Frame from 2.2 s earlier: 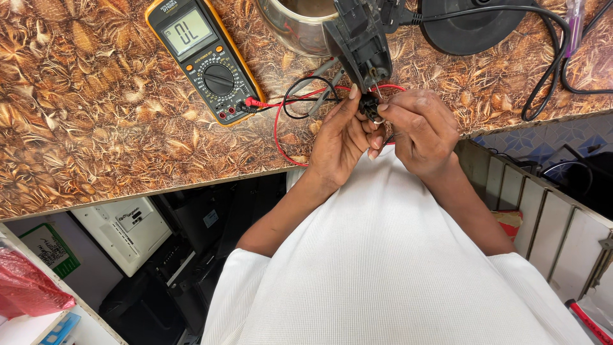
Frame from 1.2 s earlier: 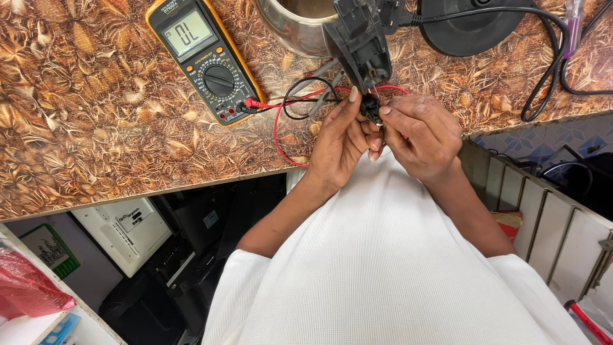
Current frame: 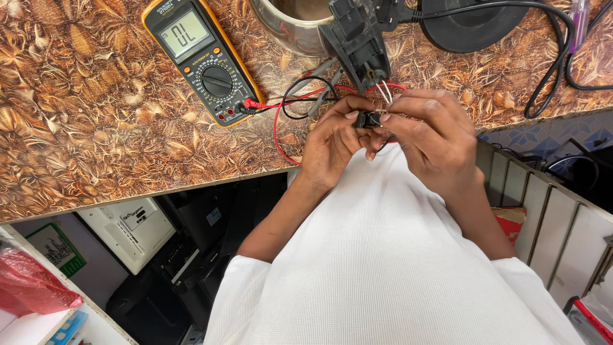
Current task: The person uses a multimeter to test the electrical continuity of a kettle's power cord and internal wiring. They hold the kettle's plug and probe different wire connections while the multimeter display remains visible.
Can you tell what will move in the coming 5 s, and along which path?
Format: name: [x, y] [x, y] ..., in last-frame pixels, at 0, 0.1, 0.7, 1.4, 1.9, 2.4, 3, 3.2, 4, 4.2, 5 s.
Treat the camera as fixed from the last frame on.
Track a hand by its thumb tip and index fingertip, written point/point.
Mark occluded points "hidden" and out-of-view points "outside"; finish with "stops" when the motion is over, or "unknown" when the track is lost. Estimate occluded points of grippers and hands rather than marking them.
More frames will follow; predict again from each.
black kettle switch with white wires: [368, 120] [372, 123] [382, 128] [382, 123] stops
left hand: [354, 114]/[374, 106] [354, 121]/[372, 107] [366, 134]/[368, 126] [365, 129]/[364, 130] [367, 128]/[366, 130] [376, 131]/[397, 107] [379, 133]/[392, 115] stops
right hand: [392, 121]/[383, 121] [407, 127]/[394, 123] [402, 137]/[394, 138] [400, 131]/[394, 134] [402, 132]/[394, 133] [398, 132]/[389, 133] [398, 132]/[390, 131] [397, 131]/[389, 132] [401, 128]/[391, 128] stops

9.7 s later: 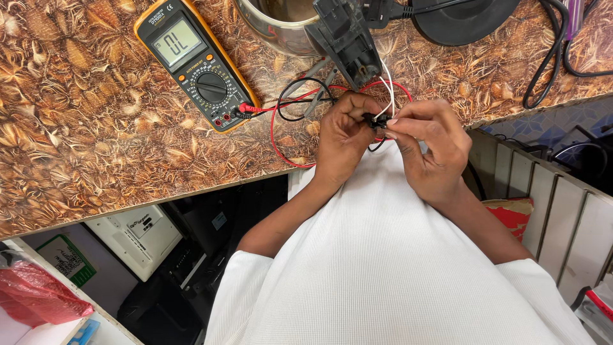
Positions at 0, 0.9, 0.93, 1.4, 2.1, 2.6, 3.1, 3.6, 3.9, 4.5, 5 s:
right hand: [391, 127]/[390, 122] [398, 120]/[397, 115] [397, 120]/[397, 114] [393, 123]/[393, 117] [396, 120]/[395, 115] [389, 118]/[389, 117] [395, 120]/[393, 117] [396, 123]/[395, 119] [396, 120]/[395, 116] [388, 117]/[387, 119] [400, 122]/[401, 116]

